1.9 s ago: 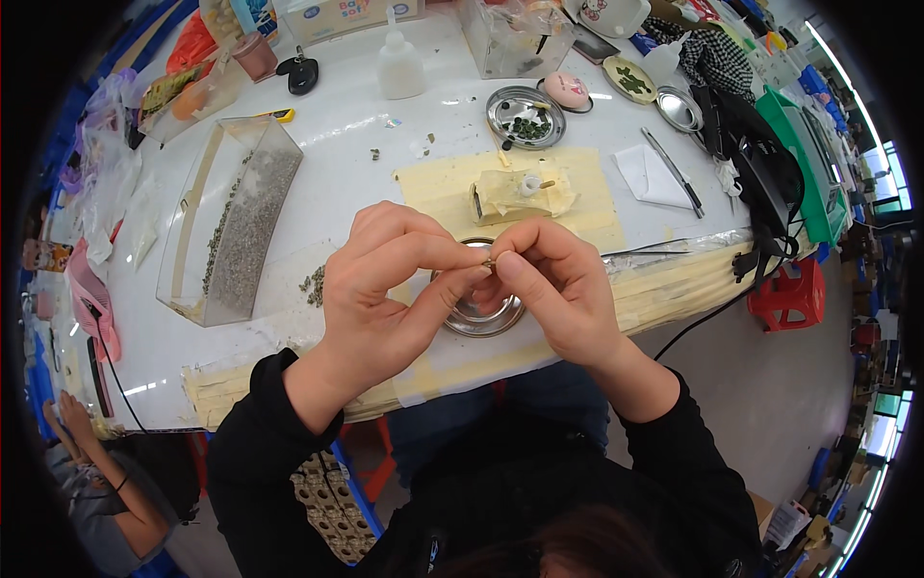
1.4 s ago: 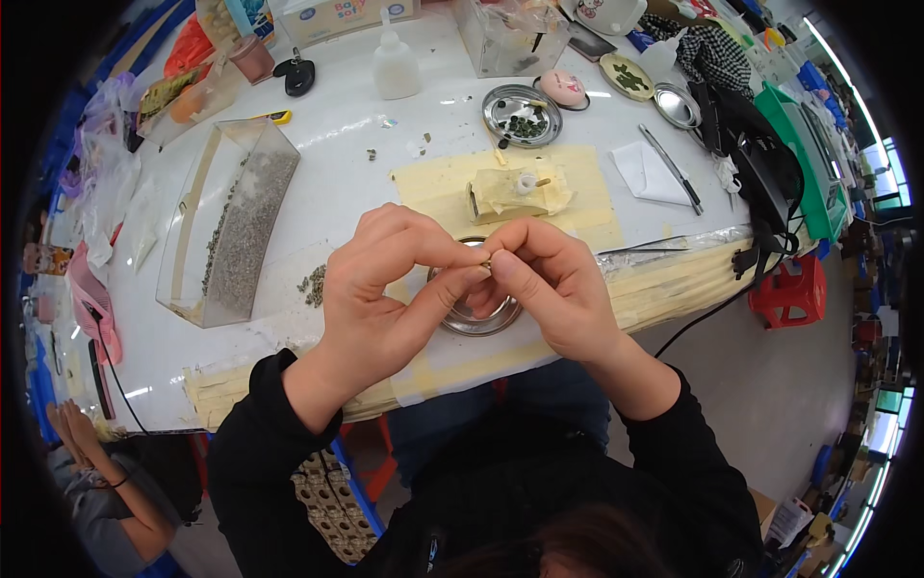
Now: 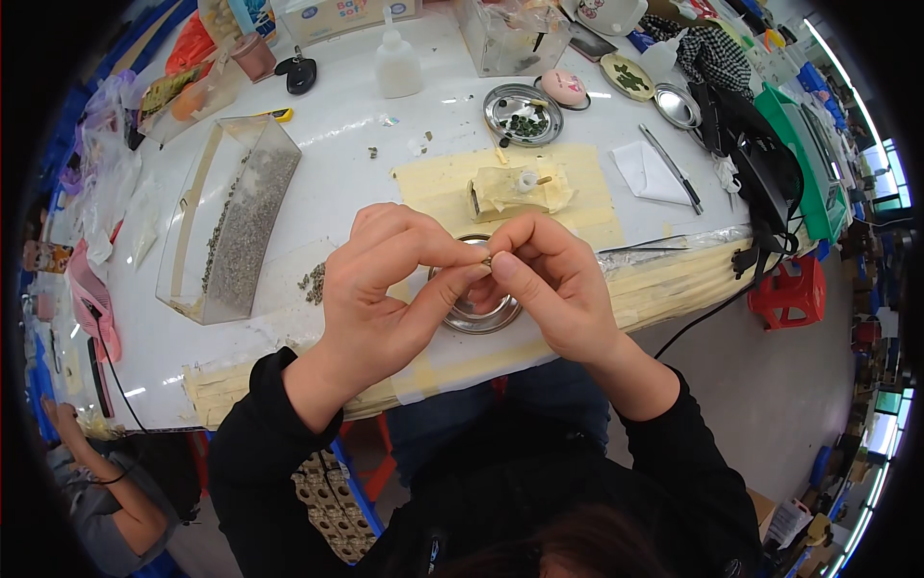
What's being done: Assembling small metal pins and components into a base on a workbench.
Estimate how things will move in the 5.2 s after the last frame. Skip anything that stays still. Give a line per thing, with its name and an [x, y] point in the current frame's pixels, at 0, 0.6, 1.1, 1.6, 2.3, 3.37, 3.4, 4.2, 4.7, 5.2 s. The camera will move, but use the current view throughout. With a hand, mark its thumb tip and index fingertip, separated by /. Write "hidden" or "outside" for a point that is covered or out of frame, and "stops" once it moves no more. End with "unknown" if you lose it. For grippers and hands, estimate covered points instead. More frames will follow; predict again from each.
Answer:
thin wooden applicator stick: [543, 181] [543, 181] [543, 181] [543, 181] [543, 181] [543, 181] [543, 181] [545, 242] [543, 248] [541, 250]
right hand: [500, 259]/[487, 263] [499, 260]/[489, 261] [502, 255]/[491, 257] [504, 253]/[487, 256] [504, 258]/[488, 264] [567, 188]/[577, 178] [566, 187]/[576, 175] [576, 236]/[556, 223] [567, 243]/[555, 231] [556, 242]/[546, 231]

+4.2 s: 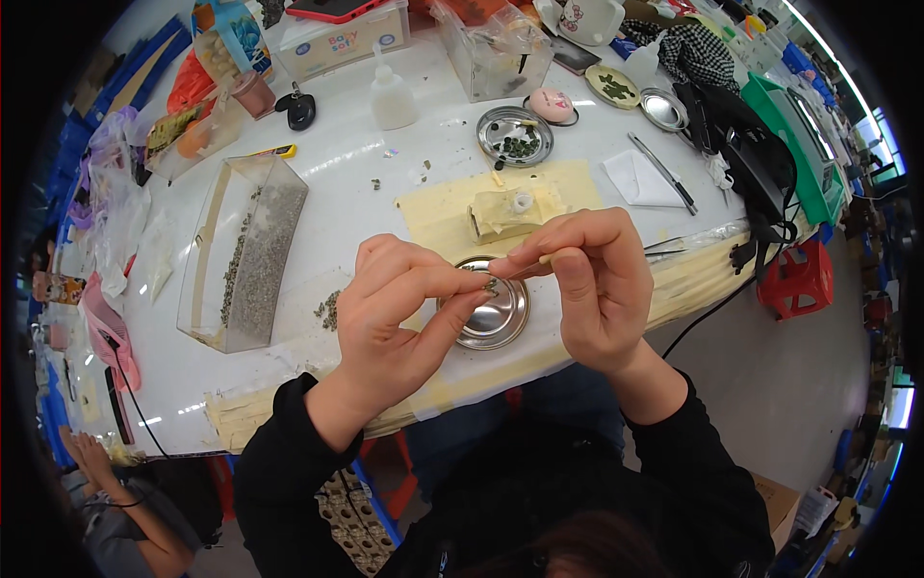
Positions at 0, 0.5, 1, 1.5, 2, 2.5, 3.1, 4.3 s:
thin wooden applicator stick: [540, 260] [539, 265] [537, 268] [548, 194] [538, 194] stops
right hand: [568, 252]/[549, 241] [559, 259]/[548, 248] [550, 260]/[540, 250] [562, 185]/[571, 184] [521, 258]/[520, 244] [492, 277]/[480, 282] [494, 269]/[503, 266] [495, 291]/[494, 286]

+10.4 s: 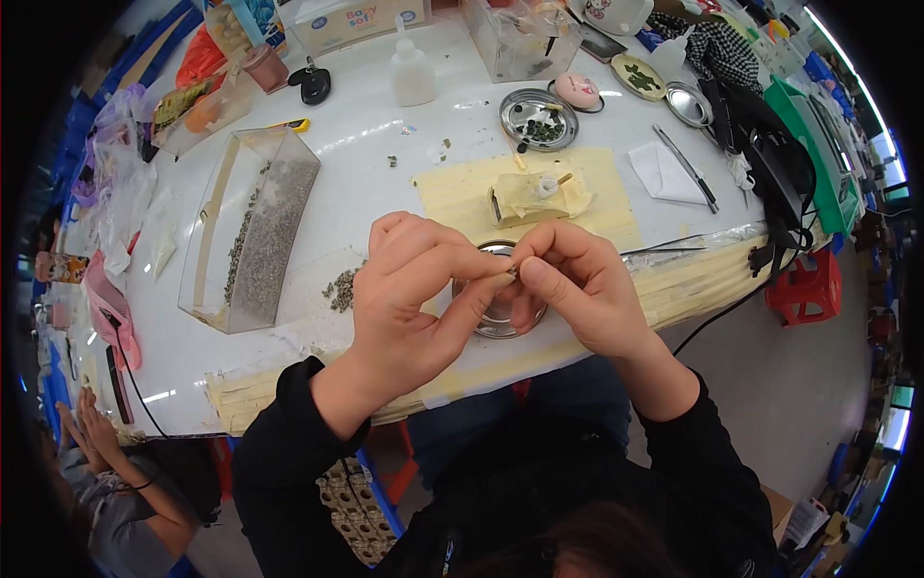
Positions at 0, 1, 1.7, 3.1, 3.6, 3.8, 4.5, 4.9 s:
small metal component: [514, 270] [514, 273] [512, 270] [502, 245] [532, 280] [536, 285] [528, 297] [524, 292]
left hand: [489, 280]/[496, 267] [485, 282]/[496, 269] [490, 280]/[495, 271] [486, 255]/[484, 257] [512, 292]/[514, 293] [514, 297]/[518, 297] [493, 312]/[511, 298] [496, 301]/[507, 291]
right hand: [525, 270]/[517, 273] [523, 273]/[517, 270] [522, 267]/[517, 269] [511, 252]/[512, 241] [539, 273]/[525, 270] [540, 281]/[524, 279] [531, 304]/[530, 295] [531, 287]/[525, 289]

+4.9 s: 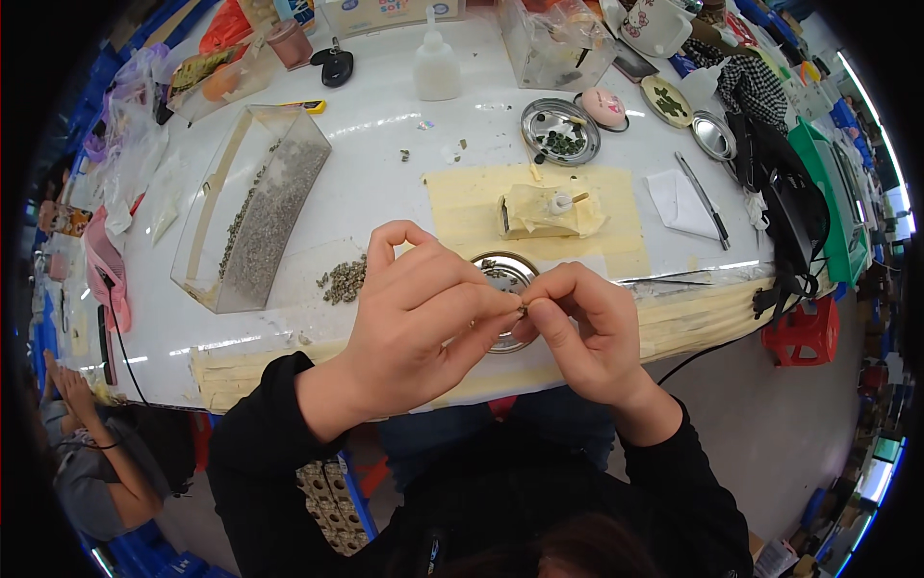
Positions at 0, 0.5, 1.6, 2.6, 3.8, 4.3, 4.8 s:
small metal component: [523, 309] [522, 309] [483, 260] hidden hidden hidden hidden
small metal component: hidden hidden hidden [320, 266] [497, 242] stops
left hand: [493, 315]/[506, 307] [494, 314]/[507, 307] [456, 266]/[464, 256] [318, 281]/[315, 254] [476, 233]/[498, 241] [473, 248]/[490, 245] [474, 257]/[486, 245]
right hand: [531, 305]/[525, 306] [530, 303]/[524, 304] [563, 266]/[558, 268] [526, 292]/[530, 289] [511, 249]/[522, 235] [509, 253]/[511, 237] [506, 248]/[516, 239]

